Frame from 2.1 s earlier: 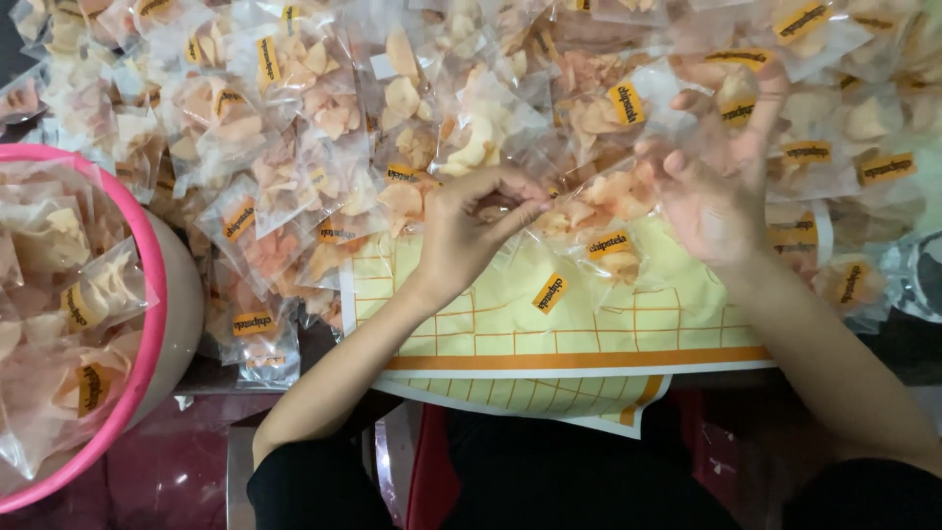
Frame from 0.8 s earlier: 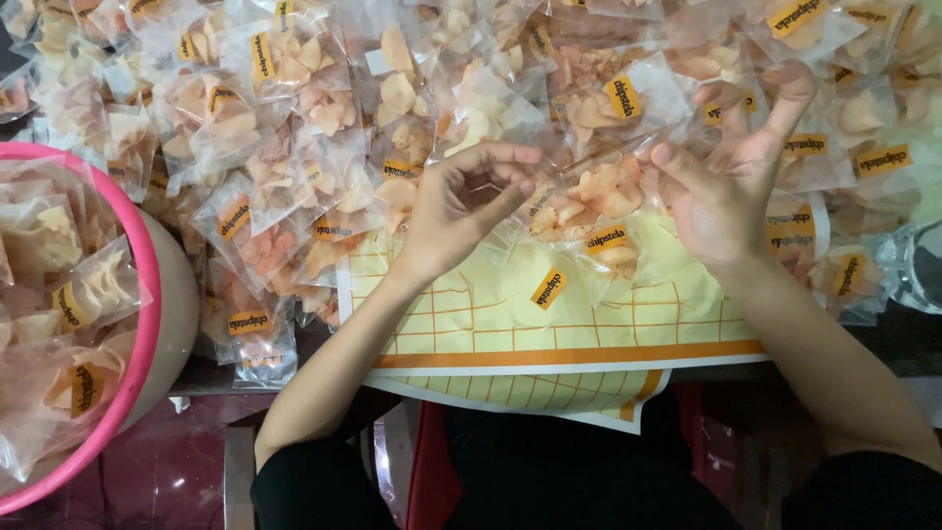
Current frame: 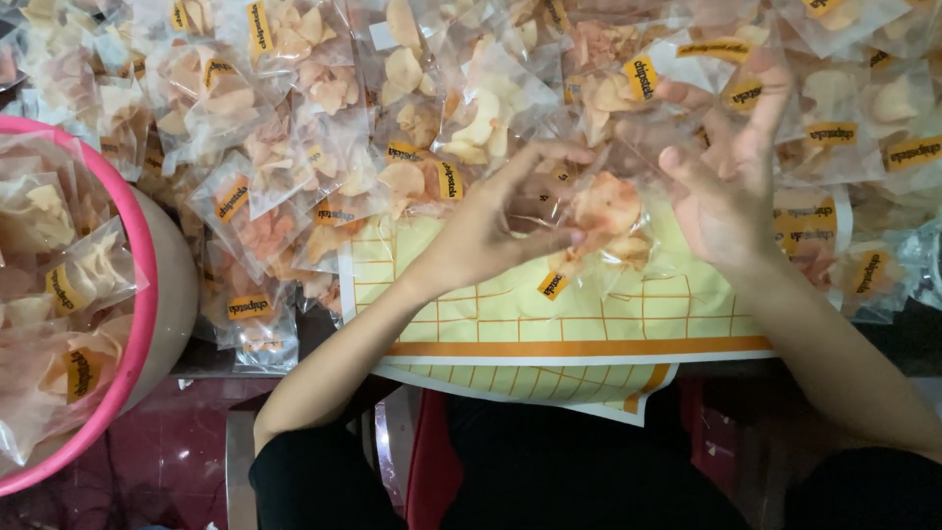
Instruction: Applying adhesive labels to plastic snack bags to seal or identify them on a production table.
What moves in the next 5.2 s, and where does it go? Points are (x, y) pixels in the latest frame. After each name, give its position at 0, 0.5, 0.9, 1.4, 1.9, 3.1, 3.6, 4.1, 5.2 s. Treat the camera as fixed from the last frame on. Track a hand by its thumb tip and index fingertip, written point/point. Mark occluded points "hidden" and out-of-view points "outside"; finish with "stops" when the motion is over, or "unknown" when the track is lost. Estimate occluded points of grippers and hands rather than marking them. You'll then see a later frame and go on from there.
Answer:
clear bag of orange chips: (603, 203) (588, 194) (563, 164) (554, 167) (550, 165) (570, 194) (571, 191) (573, 192) (581, 199)
yellow chipstela label: (712, 50) (718, 54) (666, 153) (632, 183) (621, 206) (581, 213) (570, 205) (571, 206) (576, 212)
left hand: (579, 241)/(585, 164) (569, 224)/(598, 174) (562, 196)/(577, 136) (572, 202)/(572, 143) (569, 203)/(554, 134) (590, 227)/(576, 155) (592, 226)/(575, 149) (591, 228)/(579, 156) (571, 213)/(584, 162)
right hand: (665, 155)/(762, 53) (640, 172)/(763, 69) (683, 151)/(703, 136) (643, 176)/(669, 154) (630, 200)/(625, 177) (600, 212)/(612, 203) (590, 202)/(601, 197) (592, 201)/(601, 203) (596, 206)/(608, 213)

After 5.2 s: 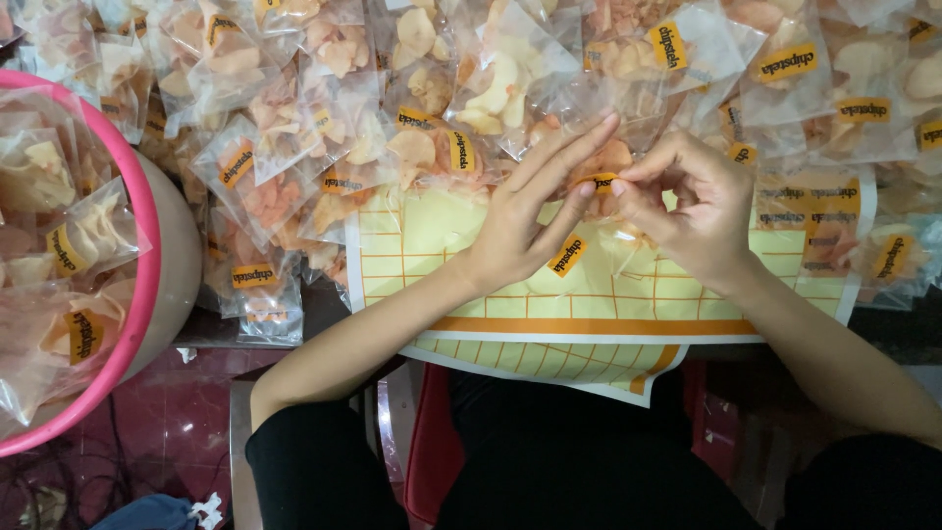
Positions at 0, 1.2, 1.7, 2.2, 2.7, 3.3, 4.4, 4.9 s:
clear bag of orange chips: (601, 168) (602, 169) (602, 167) (609, 176) (604, 175) (607, 176) stops
left hand: (590, 182)/(606, 127) (574, 170)/(591, 113) (587, 176)/(595, 110) (598, 189)/(611, 127) (570, 166)/(603, 114) (596, 187)/(613, 122) (597, 186)/(618, 123) (593, 186)/(608, 112)
right hand: (615, 177)/(628, 184) (626, 170)/(683, 118) (617, 182)/(667, 123) (625, 178)/(668, 133) (615, 191)/(664, 131) (606, 194)/(658, 131) (624, 186)/(675, 127) (625, 182)/(673, 119)

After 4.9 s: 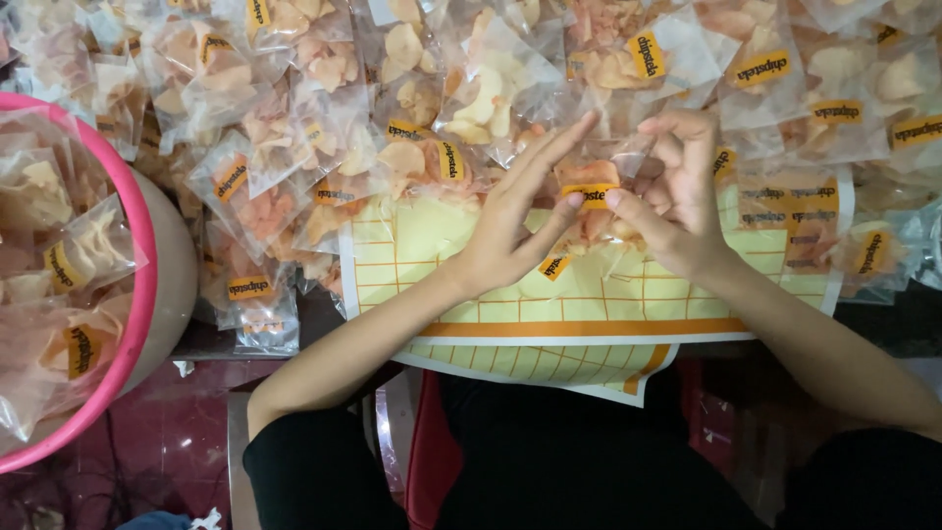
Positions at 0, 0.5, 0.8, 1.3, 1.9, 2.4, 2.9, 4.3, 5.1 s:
left hand: (580, 192)/(590, 120) (579, 196)/(582, 114) (573, 187)/(583, 110) (589, 200)/(604, 133) (571, 184)/(595, 133) (579, 192)/(597, 139) (593, 203)/(600, 137) (574, 202)/(591, 135) (582, 198)/(598, 140)
right hand: (611, 187)/(654, 125) (596, 196)/(646, 122) (606, 184)/(640, 125) (616, 176)/(642, 134) (611, 186)/(641, 137) (592, 194)/(640, 131) (606, 191)/(637, 135) (603, 194)/(631, 140) (608, 192)/(628, 146)

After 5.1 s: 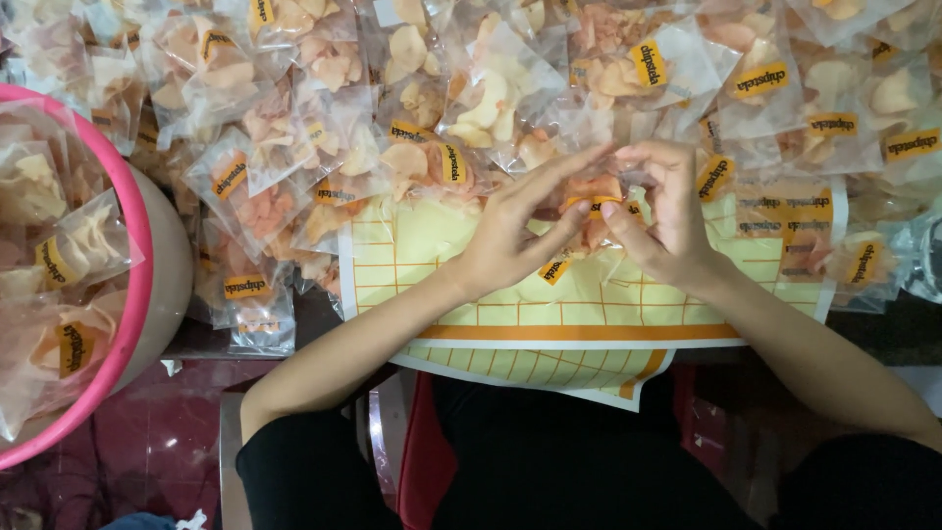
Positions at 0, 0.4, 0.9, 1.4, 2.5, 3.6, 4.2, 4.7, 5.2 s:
left hand: (586, 204)/(603, 148) (585, 205)/(602, 146) (570, 201)/(600, 145) (589, 207)/(592, 140) (598, 218)/(600, 143) (603, 215)/(608, 156) (598, 215)/(608, 151) (581, 202)/(599, 150) (589, 209)/(597, 149)
right hand: (610, 199)/(631, 154) (603, 205)/(629, 158) (611, 206)/(629, 162) (596, 219)/(624, 166) (606, 200)/(637, 140) (604, 208)/(636, 150) (614, 205)/(639, 154) stops

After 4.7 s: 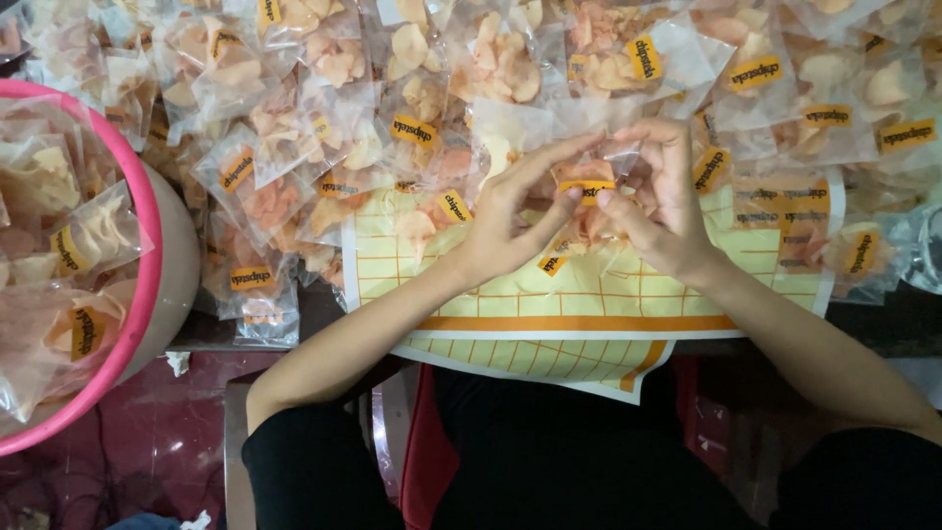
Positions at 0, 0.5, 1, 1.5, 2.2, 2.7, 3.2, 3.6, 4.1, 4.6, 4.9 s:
clear bag of orange chips: (587, 184) (586, 184) (589, 183) (587, 185) (587, 185) (586, 184) (591, 185) (588, 188) (587, 185) (588, 181) (617, 161)
yellow chipstela label: (586, 188) (584, 188) (589, 187) (586, 189) (587, 188) (583, 187) (584, 188) (580, 194) (582, 195) (585, 183) (614, 151)
clear bag of pale yellow chips: (503, 146) (503, 146) (503, 146) (503, 146) (503, 146) (503, 146) (503, 146) (503, 146) (503, 146) (503, 146) (488, 132)
left hand: (578, 187)/(595, 135) (587, 193)/(593, 133) (571, 191)/(595, 133) (589, 191)/(604, 135) (574, 186)/(595, 134) (595, 195)/(601, 137) (601, 199)/(609, 134) (596, 192)/(610, 150) (572, 172)/(602, 142) (587, 191)/(601, 151) (539, 155)/(550, 104)
right hand: (606, 188)/(631, 136) (607, 187)/(629, 136) (611, 185)/(627, 134) (605, 187)/(622, 140) (612, 184)/(622, 143) (606, 183)/(625, 142) (604, 180)/(626, 132) (601, 196)/(627, 144) (596, 197)/(625, 142) (604, 188)/(629, 148) (634, 154)/(630, 151)

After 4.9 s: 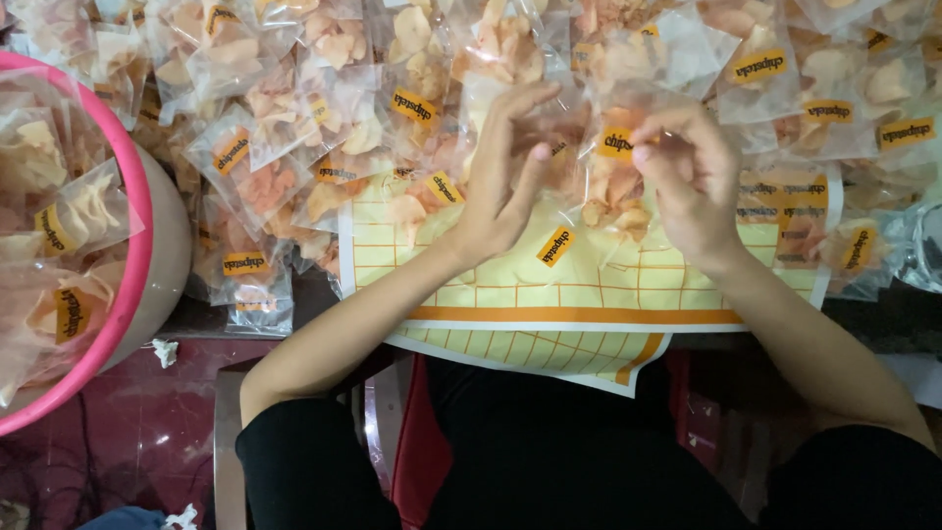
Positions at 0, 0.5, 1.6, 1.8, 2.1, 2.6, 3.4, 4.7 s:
clear bag of orange chips: (618, 155) (616, 109) stops
clear bag of pale yellow chips: (493, 118) (447, 114) (468, 124) (468, 124) (476, 170) (482, 201) (518, 187) (531, 137)
labelled clear bag of golden chips: (627, 218) (627, 218) (627, 209) (617, 209) (602, 211) (598, 194) (593, 169) (593, 169)
labelled clear bag of tan chips: (556, 159) (556, 159) (576, 176) (548, 150) (494, 137) (410, 116) stops
left hand: (543, 143)/(555, 92) (519, 126)/(526, 76) (539, 177)/(582, 167) (499, 151)/(537, 123) (491, 137)/(466, 83) (516, 155)/(489, 111) (520, 118)/(538, 104) (529, 126)/(506, 77)
right hand: (637, 146)/(633, 143) (630, 155)/(667, 76) (657, 147)/(623, 165) (623, 165)/(599, 177) (567, 192)/(551, 173) (535, 225)/(532, 188) (544, 225)/(532, 172) (575, 243)/(576, 238)

